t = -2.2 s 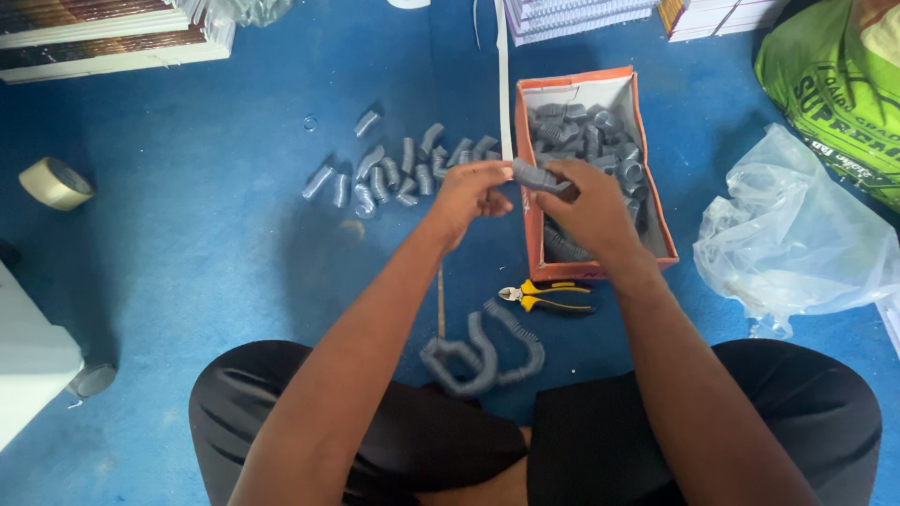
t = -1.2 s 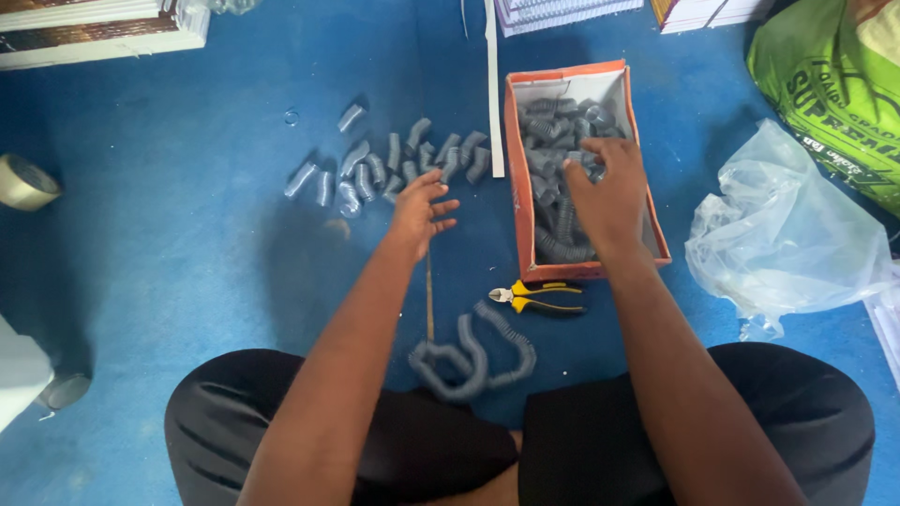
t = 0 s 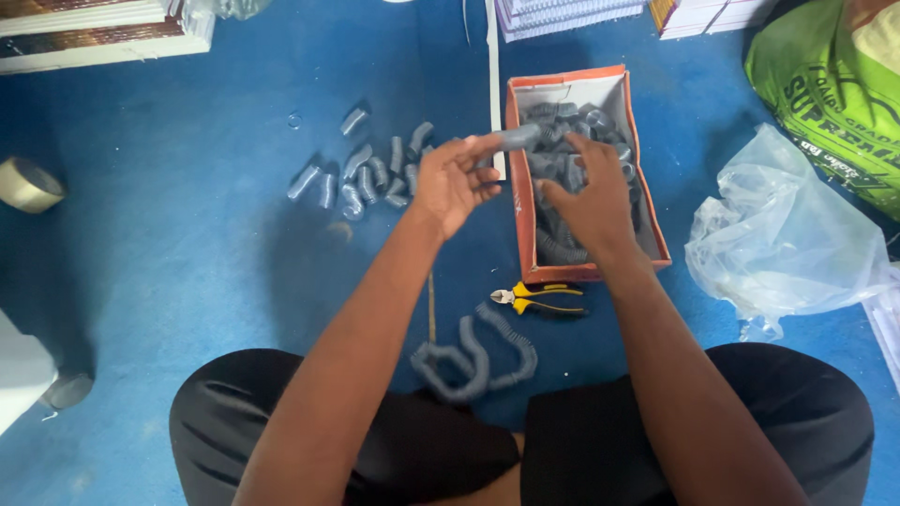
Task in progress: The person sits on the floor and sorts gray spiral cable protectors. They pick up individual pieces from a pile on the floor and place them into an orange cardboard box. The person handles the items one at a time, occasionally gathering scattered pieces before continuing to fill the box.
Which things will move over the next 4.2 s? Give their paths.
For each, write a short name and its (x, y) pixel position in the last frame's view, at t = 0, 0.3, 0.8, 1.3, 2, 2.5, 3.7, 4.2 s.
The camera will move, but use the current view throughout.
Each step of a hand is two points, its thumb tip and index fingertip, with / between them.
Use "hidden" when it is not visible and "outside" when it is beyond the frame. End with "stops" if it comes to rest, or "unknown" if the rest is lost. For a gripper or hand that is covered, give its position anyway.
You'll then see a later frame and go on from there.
gray spiral cable protector: (517, 136) (557, 168) hidden hidden hidden hidden hidden hidden
gray spiral cable protector: hidden hidden (478, 167) (478, 167) (478, 167) (488, 165) (554, 147) hidden
left hand: (468, 144)/(498, 142) (513, 152)/(537, 166) (454, 153)/(466, 146) (453, 176)/(457, 176) (462, 181)/(472, 180) (452, 169)/(479, 163) (427, 171)/(444, 163) (447, 175)/(454, 170)
right hand: (543, 187)/(569, 134) (544, 184)/(556, 149) (570, 156)/(610, 122) (568, 161)/(595, 135) (552, 168)/(579, 137) (542, 176)/(564, 142) (573, 158)/(607, 115) (570, 164)/(594, 126)

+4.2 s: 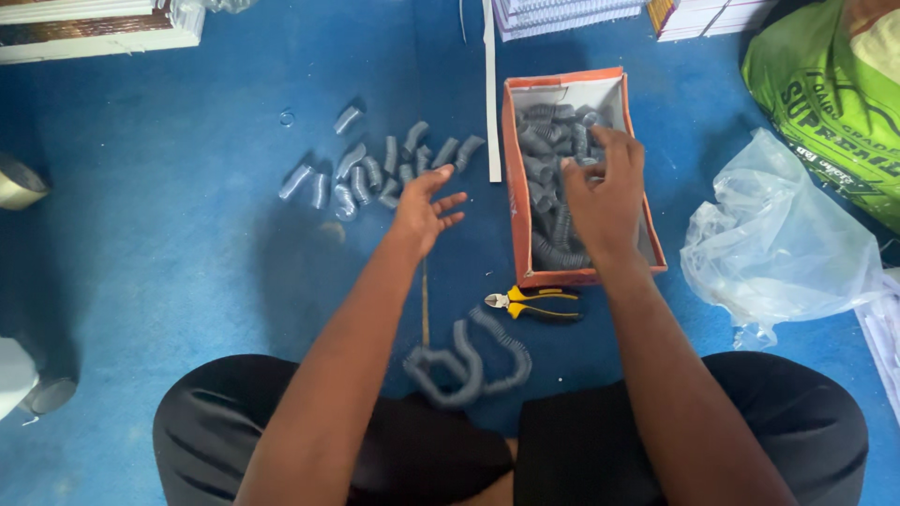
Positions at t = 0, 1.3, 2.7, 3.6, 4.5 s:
gray spiral cable protector: (468, 150) (501, 155) hidden hidden hidden
left hand: (443, 174)/(450, 168) (473, 168)/(498, 163) (341, 192)/(362, 193) (367, 189)/(325, 153) (398, 166)/(372, 137)
right hand: (568, 165)/(593, 127) (536, 196)/(555, 136) (548, 186)/(573, 148) (445, 224)/(467, 141) (425, 210)/(408, 143)

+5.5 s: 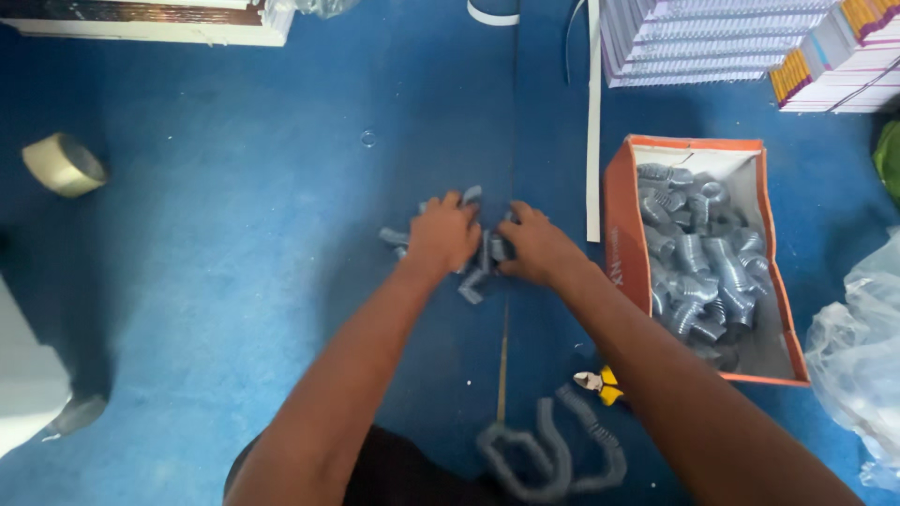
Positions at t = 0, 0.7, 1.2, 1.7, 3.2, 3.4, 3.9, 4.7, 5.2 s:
gray spiral cable protector: (470, 195) (413, 232) stops
gray spiral cable protector: (395, 238) (410, 261) (417, 256) (424, 262) (540, 279) (568, 306) (660, 253) (654, 239) (654, 239)
gray spiral cable protector: hidden hidden (457, 301) (457, 301) (457, 301) (457, 301) (457, 301) (465, 296) (472, 288)
gray spiral cable protector: hidden (507, 282) (494, 260) stops
gray spiral cable protector: hidden (541, 272) (561, 282) (559, 297) stops
left hand: (476, 229)/(475, 208) (498, 303)/(506, 286) (414, 264)/(419, 242) (420, 269)/(412, 256) (539, 289)/(534, 292) (560, 312)/(554, 311) (479, 279)/(490, 252) (453, 309)/(453, 296) (465, 310)/(461, 292)
right hand: (503, 273)/(498, 231) (538, 342)/(523, 281) (547, 326)/(550, 298) (578, 306)/(578, 265) (586, 307)/(610, 256) (557, 339)/(565, 277) (646, 278)/(671, 249) (720, 255)/(760, 234) (685, 269)/(706, 242)

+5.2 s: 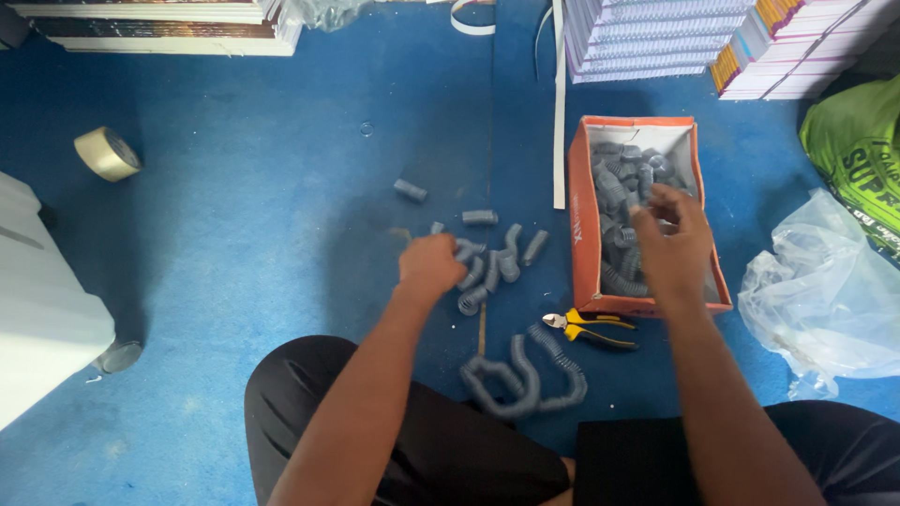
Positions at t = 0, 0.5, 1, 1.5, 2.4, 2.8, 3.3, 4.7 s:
gray spiral cable protector: (463, 253) (520, 239) (555, 229) (657, 188) (649, 164) (649, 164) (649, 164) hidden
gray spiral cable protector: (509, 267) (509, 267) (509, 267) (509, 267) (510, 269) (525, 251) (535, 233) (651, 166)
left hand: (456, 269)/(453, 255) (520, 255)/(521, 231) (531, 256)/(527, 223) (490, 245)/(481, 233) (503, 271)/(502, 259) (519, 249)/(513, 247) (526, 233)/(527, 235) (491, 216)/(497, 216)
right hand: (636, 213)/(653, 190) (553, 242)/(569, 203) (573, 225)/(574, 216) (668, 197)/(678, 194) (652, 197)/(665, 189) (633, 201)/(644, 188) (555, 239)/(556, 211) (711, 185)/(671, 187)

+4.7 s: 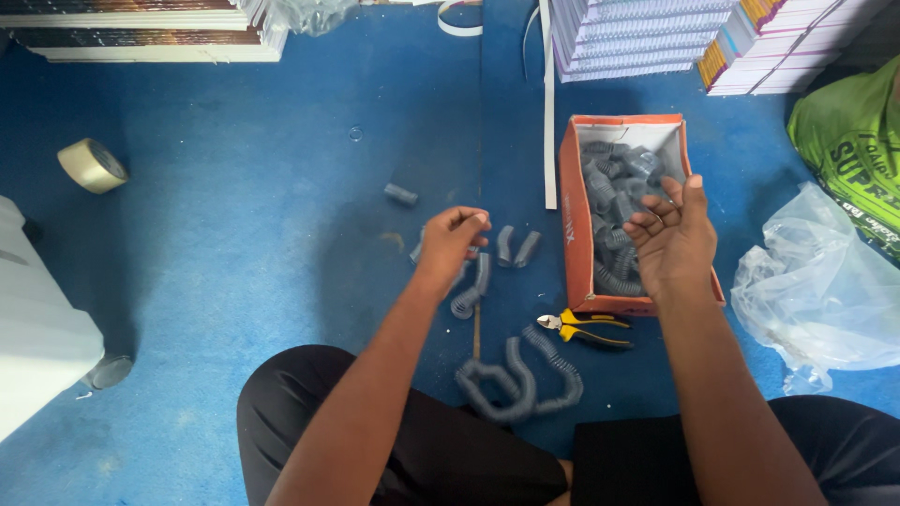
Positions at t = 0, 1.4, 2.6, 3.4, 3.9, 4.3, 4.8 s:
gray spiral cable protector: (505, 245) (503, 240) (553, 235) (663, 193) (651, 182) stops
left hand: (483, 216)/(488, 215) (498, 278)/(502, 260) (537, 260)/(522, 254) (513, 248)/(512, 232) (491, 295)/(495, 258) (482, 284)/(480, 259) (475, 280)/(478, 263)
right hand: (701, 180)/(662, 181) (650, 189)/(624, 194) (544, 240)/(541, 229) (701, 192)/(662, 197) (695, 189)/(654, 199) (683, 188)/(643, 199) (680, 188)/(642, 198)

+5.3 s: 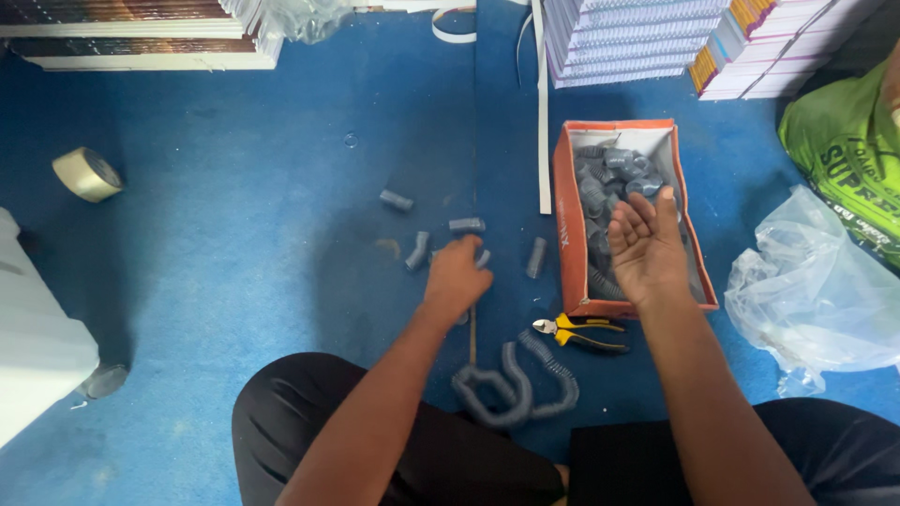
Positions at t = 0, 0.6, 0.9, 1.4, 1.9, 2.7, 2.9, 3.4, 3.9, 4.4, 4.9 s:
gray spiral cable protector: (481, 260) (526, 244) (534, 249) (635, 197) (624, 176) hidden hidden hidden hidden hidden hidden
gray spiral cable protector: (463, 316) (463, 316) (463, 316) (463, 316) (463, 316) (463, 316) (463, 316) (463, 316) (463, 316) (455, 310) (465, 295)
left hand: (483, 273)/(477, 238) (512, 249)/(523, 232) (522, 245)/(526, 234) (470, 226)/(478, 221) (473, 230)/(480, 226) (472, 232)/(480, 227) (473, 233)/(480, 229) (472, 232)/(479, 226) (454, 229)/(459, 223) (469, 305)/(445, 275) (475, 299)/(462, 274)
right hand: (672, 191)/(634, 201) (544, 238)/(542, 219) (548, 237)/(544, 229) (669, 201)/(658, 201) (581, 234)/(590, 199) (584, 198)/(603, 172) (583, 206)/(604, 175) (590, 228)/(597, 207) (603, 234)/(611, 203) (591, 224)/(600, 190) (557, 245)/(561, 207)

